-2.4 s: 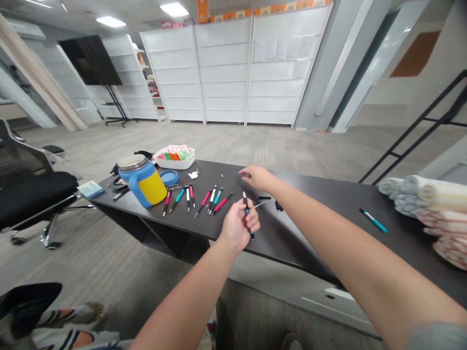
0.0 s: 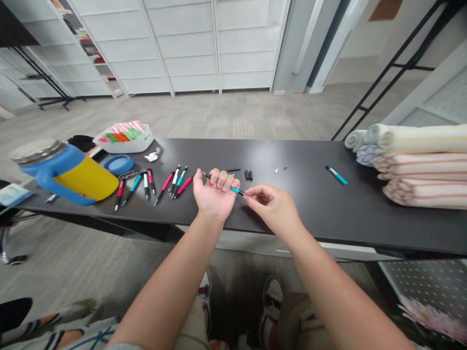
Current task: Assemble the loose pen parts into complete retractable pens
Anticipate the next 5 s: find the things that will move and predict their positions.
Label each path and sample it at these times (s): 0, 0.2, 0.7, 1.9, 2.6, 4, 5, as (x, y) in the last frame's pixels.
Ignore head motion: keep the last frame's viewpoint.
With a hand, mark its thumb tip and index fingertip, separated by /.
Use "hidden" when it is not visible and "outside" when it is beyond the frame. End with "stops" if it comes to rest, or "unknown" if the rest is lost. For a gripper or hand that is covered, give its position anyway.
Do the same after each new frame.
left hand: (201, 167)/(213, 186) (200, 168)/(212, 187) (199, 168)/(211, 187) (199, 169)/(210, 187) (198, 169)/(210, 187) (201, 165)/(213, 186) (206, 183)/(204, 178)
right hand: (245, 198)/(245, 197) (245, 198)/(246, 196) (245, 198)/(244, 200) (246, 198)/(246, 203) (246, 198)/(246, 205) (240, 205)/(246, 215) (241, 199)/(251, 209)

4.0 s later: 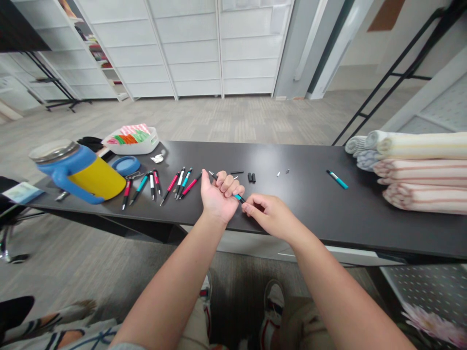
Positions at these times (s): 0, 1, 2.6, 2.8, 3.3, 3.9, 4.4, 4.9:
teal retractable pen: (231, 191) hidden (201, 196) stops
red retractable pen: (171, 187) (171, 187) (171, 187) (168, 183) (208, 161) (232, 176) (235, 178) (227, 186)
black pen grip sleeve: (254, 178) (254, 178) (277, 192) (277, 191) (263, 196) (262, 196) (261, 196) (259, 199)
left hand: (207, 167)/(218, 187) (210, 185)/(208, 179) (157, 188)/(149, 188) (168, 191)/(161, 196) (214, 174)/(213, 173) (249, 187)/(243, 180) (250, 189)/(242, 178) (229, 175)/(233, 180)
right hand: (243, 206)/(249, 216) (244, 200)/(254, 210) (273, 198)/(280, 187) (272, 197)/(278, 187) (263, 206)/(263, 190) (264, 203)/(261, 196) (264, 204)/(261, 198) (262, 205)/(259, 201)

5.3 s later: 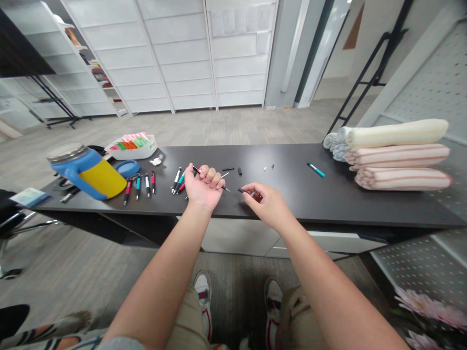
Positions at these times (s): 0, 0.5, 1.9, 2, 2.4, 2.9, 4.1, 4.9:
red retractable pen: (209, 179) (213, 181) (226, 184) (226, 184) (229, 185) (231, 187) (232, 196) (232, 198)
black pen grip sleeve: (242, 191) (238, 193) (240, 191) (239, 192) (243, 190) (244, 191) (242, 208) (240, 210)
left hand: (193, 163)/(201, 179) (185, 165)/(203, 183) (212, 165)/(212, 184) (215, 165)/(213, 184) (216, 169)/(216, 189) (213, 170)/(219, 192) (225, 170)/(219, 189) (228, 173)/(220, 192)
right hand: (245, 195)/(242, 193) (242, 199)/(239, 195) (245, 197)/(241, 194) (245, 198)/(240, 196) (247, 194)/(245, 193) (247, 194)/(247, 193) (241, 224)/(236, 204) (240, 227)/(238, 209)

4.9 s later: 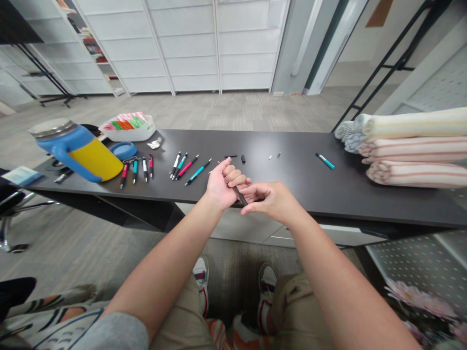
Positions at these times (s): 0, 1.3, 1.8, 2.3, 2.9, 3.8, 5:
red retractable pen: (234, 187) (230, 179) (234, 183) (238, 186) (232, 184) (225, 180) (230, 184)
black pen grip sleeve: (242, 199) (244, 187) (245, 191) hidden hidden (237, 188) (237, 189)
left hand: (231, 160)/(221, 179) (214, 145)/(211, 171) (218, 144)/(215, 173) (220, 147)/(219, 175) (227, 153)/(222, 179) (213, 155)/(209, 175) (217, 160)/(214, 179)
right hand: (241, 217)/(240, 198) (245, 193)/(248, 201) (245, 195)/(249, 207) (249, 195)/(254, 209) (249, 196)/(254, 210) (243, 194)/(247, 202) (240, 193)/(247, 202)

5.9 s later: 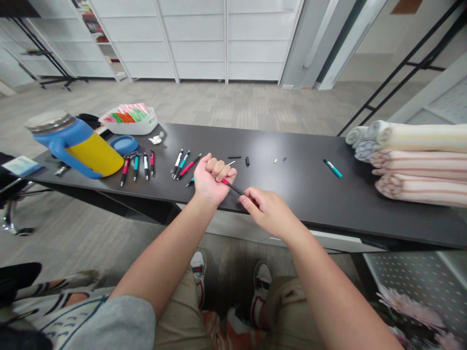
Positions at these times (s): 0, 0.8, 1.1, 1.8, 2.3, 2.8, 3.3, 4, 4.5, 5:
red retractable pen: (225, 182) (231, 187) (234, 188) (237, 195) (225, 184) (234, 189) (237, 192) (241, 195) (241, 191) (235, 187)
black pen grip sleeve: (236, 190) (240, 192) (241, 194) (243, 196) (236, 191) (241, 194) (244, 196) (251, 200) (251, 197) (247, 195)
left hand: (211, 155)/(207, 175) (218, 161)/(214, 181) (220, 163)/(216, 183) (226, 168)/(221, 188) (212, 159)/(208, 178) (221, 163)/(217, 183) (224, 166)/(219, 185) (228, 168)/(222, 188) (229, 165)/(223, 183) (219, 162)/(221, 177)
right hand: (242, 199)/(245, 206) (244, 200)/(246, 207) (244, 200)/(246, 207) (242, 202)/(249, 211) (243, 200)/(244, 205) (244, 201)/(249, 209) (244, 201)/(252, 209) (244, 201)/(251, 210) (241, 205)/(250, 208) (260, 217)/(258, 212)

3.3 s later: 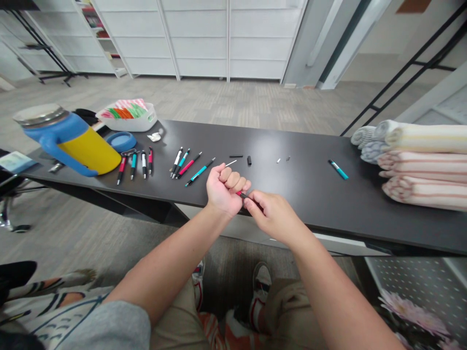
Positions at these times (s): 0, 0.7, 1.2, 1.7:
right hand: (246, 202)/(254, 211) (246, 202)/(253, 212) (242, 206)/(252, 210) (262, 219)/(260, 214)

